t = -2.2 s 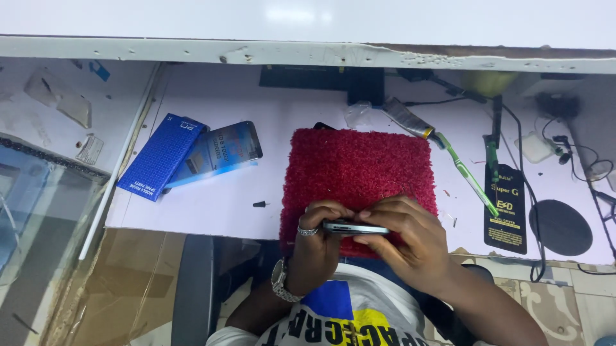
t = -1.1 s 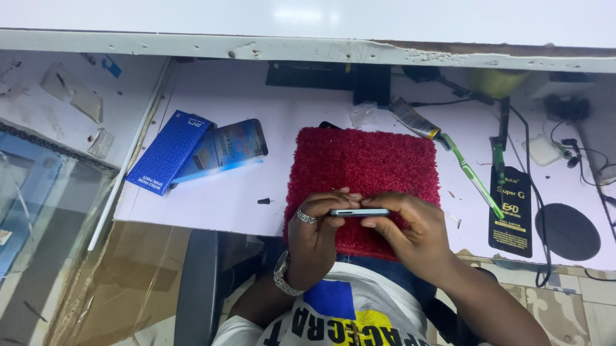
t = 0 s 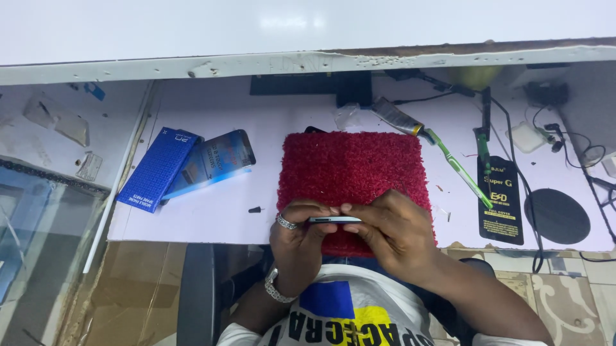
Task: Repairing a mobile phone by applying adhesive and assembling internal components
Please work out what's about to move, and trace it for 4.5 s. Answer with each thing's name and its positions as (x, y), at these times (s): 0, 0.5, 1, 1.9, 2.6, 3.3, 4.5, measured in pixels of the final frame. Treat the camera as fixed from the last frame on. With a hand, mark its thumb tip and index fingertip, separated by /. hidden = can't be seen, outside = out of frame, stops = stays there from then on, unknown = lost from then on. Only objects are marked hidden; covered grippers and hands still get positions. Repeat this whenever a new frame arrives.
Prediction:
smartphone with open back: (335, 220) (313, 206) (306, 202) (331, 205) (326, 203) (320, 204) (358, 195)
left hand: (333, 221)/(325, 215) (277, 213)/(278, 203) (248, 195)/(257, 186) (319, 205)/(323, 198) (300, 199)/(299, 194) (307, 204)/(307, 199) (342, 209)/(336, 193)
right hand: (351, 225)/(347, 210) (338, 225)/(345, 188) (338, 219)/(334, 205) (356, 213)/(349, 206) (364, 208)/(358, 201) (344, 211)/(340, 190) (377, 192)/(377, 180)

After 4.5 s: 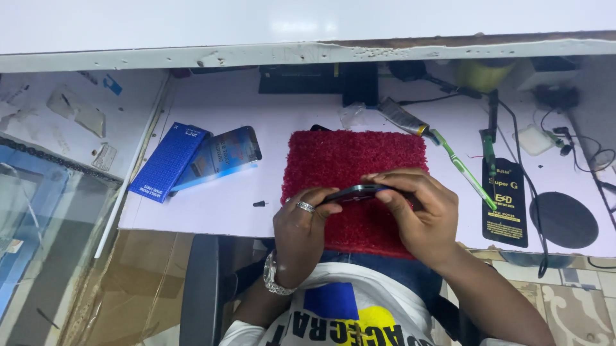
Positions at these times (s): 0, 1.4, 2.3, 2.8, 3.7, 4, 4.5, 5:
smartphone with open back: (358, 193) (343, 197) (331, 204) (328, 188) (350, 195) (334, 201) (328, 197) (335, 199)
left hand: (342, 207)/(337, 191) (320, 197)/(324, 193) (312, 202)/(311, 198) (297, 197)/(297, 185) (338, 207)/(331, 192) (347, 209)/(338, 194) (340, 209)/(322, 170) (316, 202)/(312, 194)
right hand: (375, 190)/(376, 178) (352, 203)/(350, 190) (362, 207)/(357, 202) (359, 195)/(360, 184) (371, 194)/(374, 185) (351, 207)/(352, 185) (361, 200)/(358, 191) (357, 202)/(354, 188)

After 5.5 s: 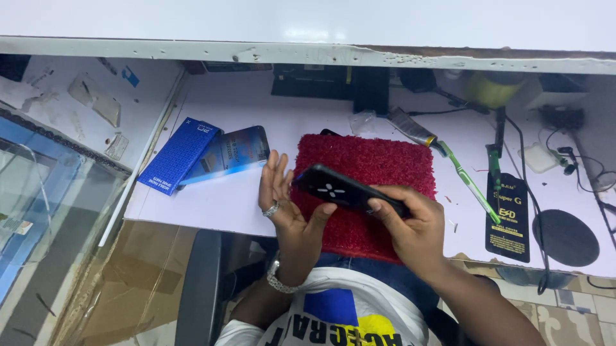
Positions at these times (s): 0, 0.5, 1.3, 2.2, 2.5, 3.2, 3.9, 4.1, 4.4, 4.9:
smartphone with open back: (348, 191) (328, 202) (329, 204) (327, 208) (326, 207) (330, 210) (327, 209) (326, 208) (326, 209) (298, 214)
left hand: (333, 204)/(276, 167) (267, 210)/(313, 164) (273, 212)/(323, 171) (273, 222)/(316, 170) (272, 220)/(316, 169) (279, 220)/(330, 177) (275, 201)/(324, 167) (275, 203)/(323, 168) (274, 204)/(322, 169) (234, 211)/(276, 170)
right hand: (372, 203)/(372, 191) (338, 240)/(330, 229) (323, 244)/(322, 222) (324, 243)/(328, 223) (327, 245)/(335, 220) (326, 245)/(327, 216) (324, 247)/(356, 195) (324, 247)/(354, 195) (324, 245)/(353, 198) (305, 291)/(300, 279)

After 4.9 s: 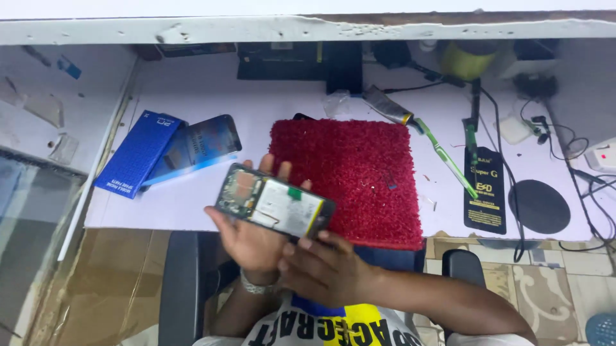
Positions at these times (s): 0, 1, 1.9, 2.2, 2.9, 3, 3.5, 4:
smartphone with open back: (275, 204) (291, 235) (293, 233) (294, 234) (315, 247) (315, 249) (312, 256) (312, 253)
left hand: (206, 206)/(248, 159) (240, 204)/(308, 209) (249, 202)/(313, 207) (250, 204)/(317, 211) (284, 216)/(344, 218) (292, 219)/(344, 222) (304, 222)/(335, 220) (290, 219)/(344, 224)
right hand: (289, 283)/(283, 271) (275, 318)/(261, 306) (284, 314)/(268, 306) (280, 314)/(268, 304) (324, 215)/(323, 205) (325, 215)/(325, 208) (325, 219)/(330, 221) (323, 216)/(325, 215)

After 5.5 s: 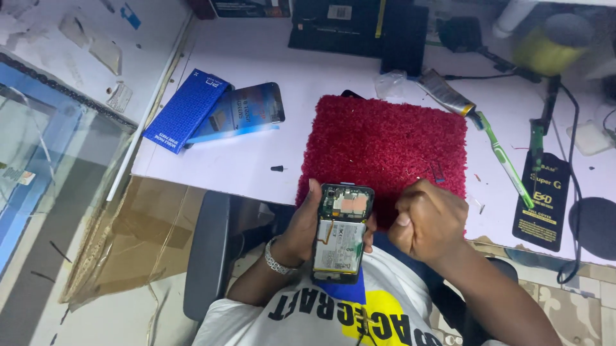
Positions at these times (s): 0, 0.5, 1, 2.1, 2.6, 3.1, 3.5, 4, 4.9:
smartphone with open back: (341, 233) (342, 230) (347, 212) (338, 178) (339, 167) (352, 170) (351, 170) (325, 177) (298, 165)
left hand: (312, 185)/(372, 212) (304, 175)/(374, 205) (310, 162)/(379, 182) (292, 149)/(353, 140) (318, 163)/(320, 122) (350, 177)/(320, 127) (360, 190)/(320, 129) (285, 187)/(309, 133) (248, 164)/(284, 117)
right hand: (400, 214)/(399, 215) (400, 171)/(413, 165) (403, 185)/(398, 167) (323, 246)/(338, 193) (343, 210)/(361, 146) (371, 180)/(343, 166) (370, 178)/(342, 165) (336, 215)/(371, 154) (326, 218)/(338, 170)

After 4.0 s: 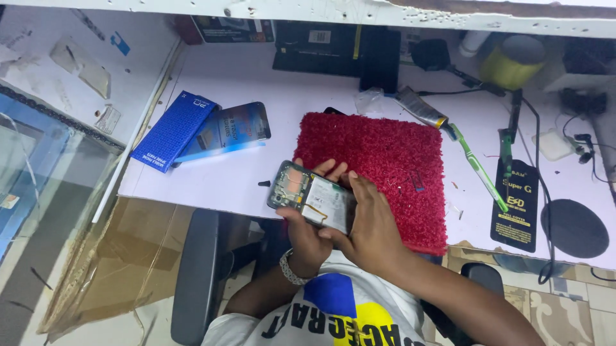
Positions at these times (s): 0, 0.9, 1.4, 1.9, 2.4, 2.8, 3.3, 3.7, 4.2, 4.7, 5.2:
smartphone with open back: (313, 198) (286, 187) (305, 171) (305, 171) (303, 173) (302, 176) (303, 180) (304, 184) (312, 184) (320, 187) (353, 202)
left hand: (274, 210)/(296, 157) (237, 188)/(271, 142) (309, 170)/(282, 145) (315, 169)/(281, 145) (318, 173)/(280, 145) (316, 179)/(278, 148) (314, 186)/(279, 146) (319, 190)/(276, 151) (313, 189)/(288, 152) (329, 197)/(295, 152) (360, 215)/(329, 161)
right hand: (324, 234)/(355, 174) (315, 237)/(324, 191) (340, 215)/(325, 200) (335, 220)/(324, 201) (333, 220)/(324, 203) (335, 225)/(327, 209) (335, 235)/(330, 217) (338, 233)/(333, 220) (339, 223)/(333, 199) (344, 219)/(340, 199) (376, 206)/(370, 174)

